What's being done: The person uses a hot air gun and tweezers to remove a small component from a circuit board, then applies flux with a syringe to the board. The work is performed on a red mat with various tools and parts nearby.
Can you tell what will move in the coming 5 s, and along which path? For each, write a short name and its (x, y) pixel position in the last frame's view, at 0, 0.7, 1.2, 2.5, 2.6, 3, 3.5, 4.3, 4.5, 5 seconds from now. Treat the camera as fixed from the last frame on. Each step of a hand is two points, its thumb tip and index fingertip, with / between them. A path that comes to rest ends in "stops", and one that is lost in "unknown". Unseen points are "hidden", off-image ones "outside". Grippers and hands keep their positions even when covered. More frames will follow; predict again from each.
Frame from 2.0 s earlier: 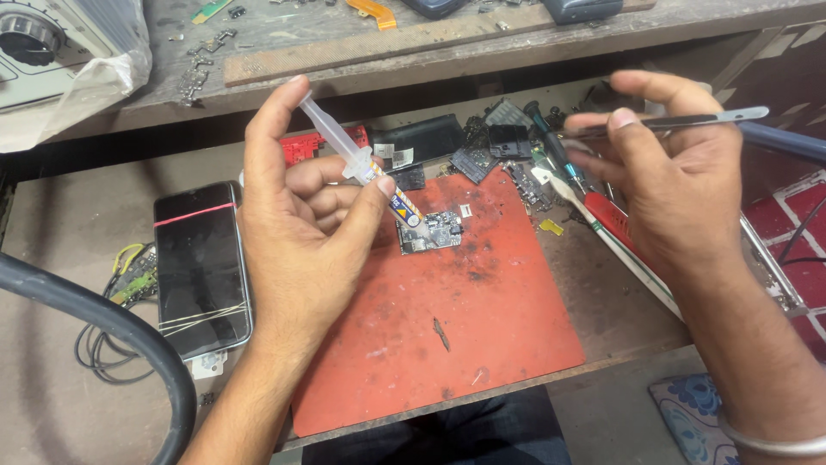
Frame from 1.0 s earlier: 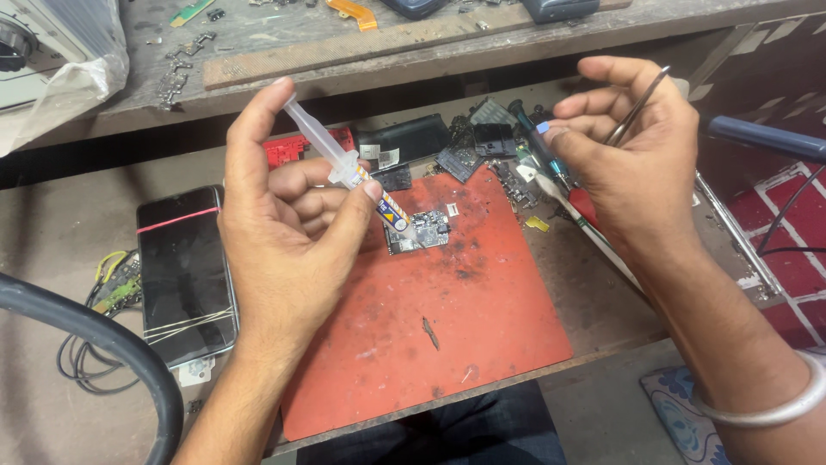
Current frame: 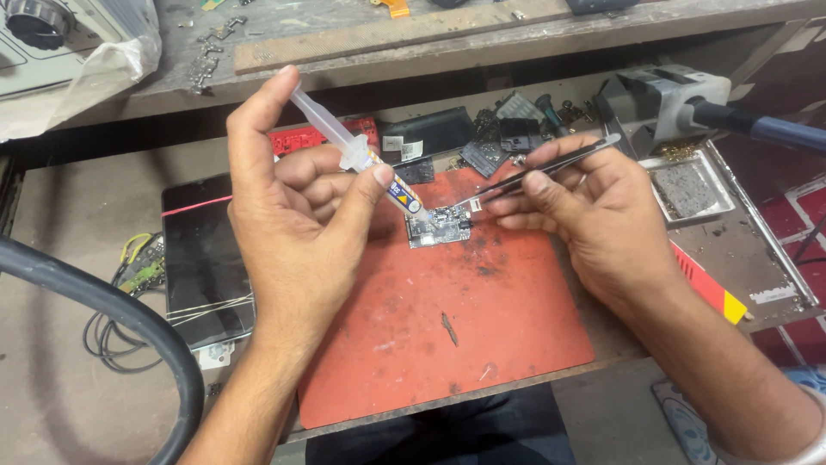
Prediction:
clear flux syringe with blue label: (361, 156) (369, 164) (373, 165) (377, 163) (375, 161) (371, 164) (355, 159) (359, 160) (358, 160) (346, 159)
left hand: (380, 171)/(287, 80) (387, 174)/(312, 92) (393, 175)/(318, 95) (393, 174)/(325, 99) (393, 170)/(324, 94) (389, 170)/(316, 95) (370, 168)/(289, 87) (374, 168)/(304, 91) (372, 168)/(303, 92) (359, 166)/(285, 88)

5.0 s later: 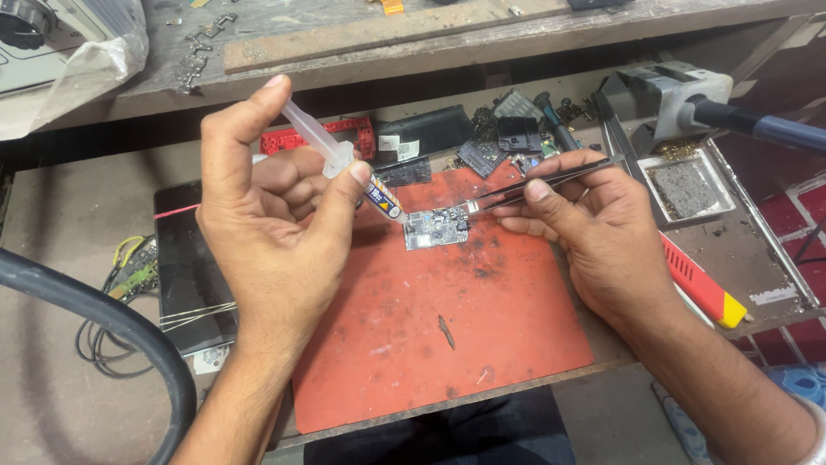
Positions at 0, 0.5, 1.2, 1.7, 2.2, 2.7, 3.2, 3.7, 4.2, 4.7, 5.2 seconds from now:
left hand: (354, 167)/(278, 88) (359, 163)/(280, 89) (362, 166)/(281, 86) (367, 174)/(295, 95) (359, 160)/(277, 79) (351, 162)/(266, 81) (360, 163)/(282, 85) (361, 156)/(290, 87) (359, 160)/(285, 87) (363, 163)/(289, 87) (367, 160)/(293, 84)

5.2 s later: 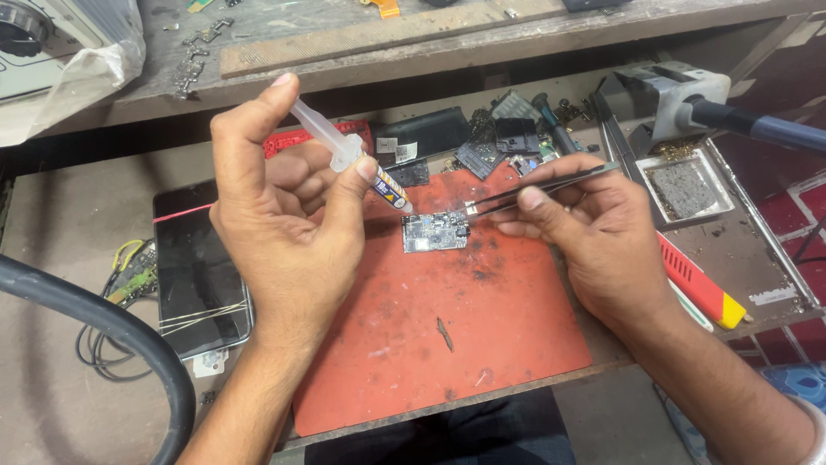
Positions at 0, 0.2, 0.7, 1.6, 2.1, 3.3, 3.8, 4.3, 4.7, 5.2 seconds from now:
clear flux syringe with blue label: (348, 154) (347, 152) (346, 150) (336, 148) (341, 153) (366, 163) (379, 165) (369, 160) (344, 143) (382, 118)
metal tweezers: (539, 190) (548, 187) (545, 196) (542, 197) (543, 198) (543, 197) (544, 197) (545, 197) (561, 186) (608, 148)
left hand: (364, 163)/(288, 87) (360, 162)/(284, 91) (363, 155)/(284, 87) (352, 154)/(270, 89) (353, 162)/(269, 90) (373, 182)/(312, 108) (387, 176)/(328, 102) (381, 169)/(312, 100) (357, 152)/(262, 66) (377, 143)/(235, 10)
right hand: (529, 194)/(528, 180) (536, 190)/(535, 184) (525, 197)/(524, 197) (522, 201)/(521, 200) (521, 201)/(521, 201) (522, 200)/(522, 197) (524, 200)/(523, 197) (524, 200)/(523, 197) (546, 185)/(549, 180) (614, 148)/(616, 136)

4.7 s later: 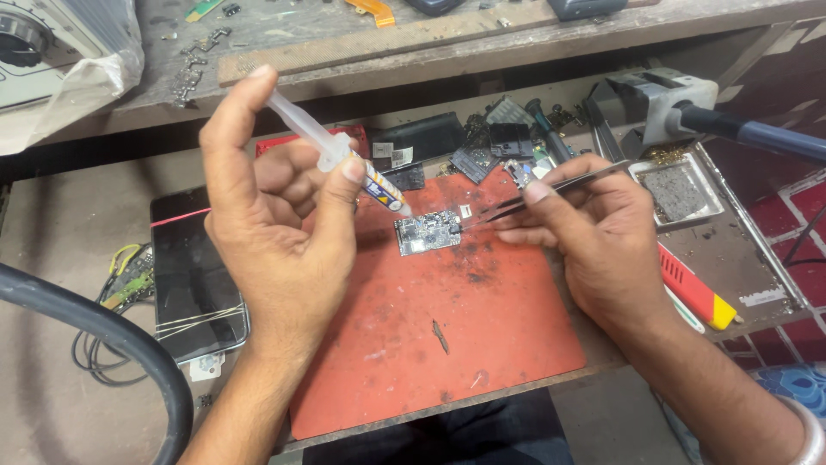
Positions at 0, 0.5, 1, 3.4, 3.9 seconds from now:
clear flux syringe with blue label: (337, 152) (373, 129) (583, 206) (405, 302) (405, 302)
metal tweezers: (552, 191) (597, 154) (820, 104) hidden hidden
left hand: (351, 160)/(258, 77) (370, 151)/(232, 24) (567, 169)/(541, 85) outside outside
right hand: (538, 191)/(541, 185) (602, 154)/(604, 142) (810, 118)/(772, 114) outside outside

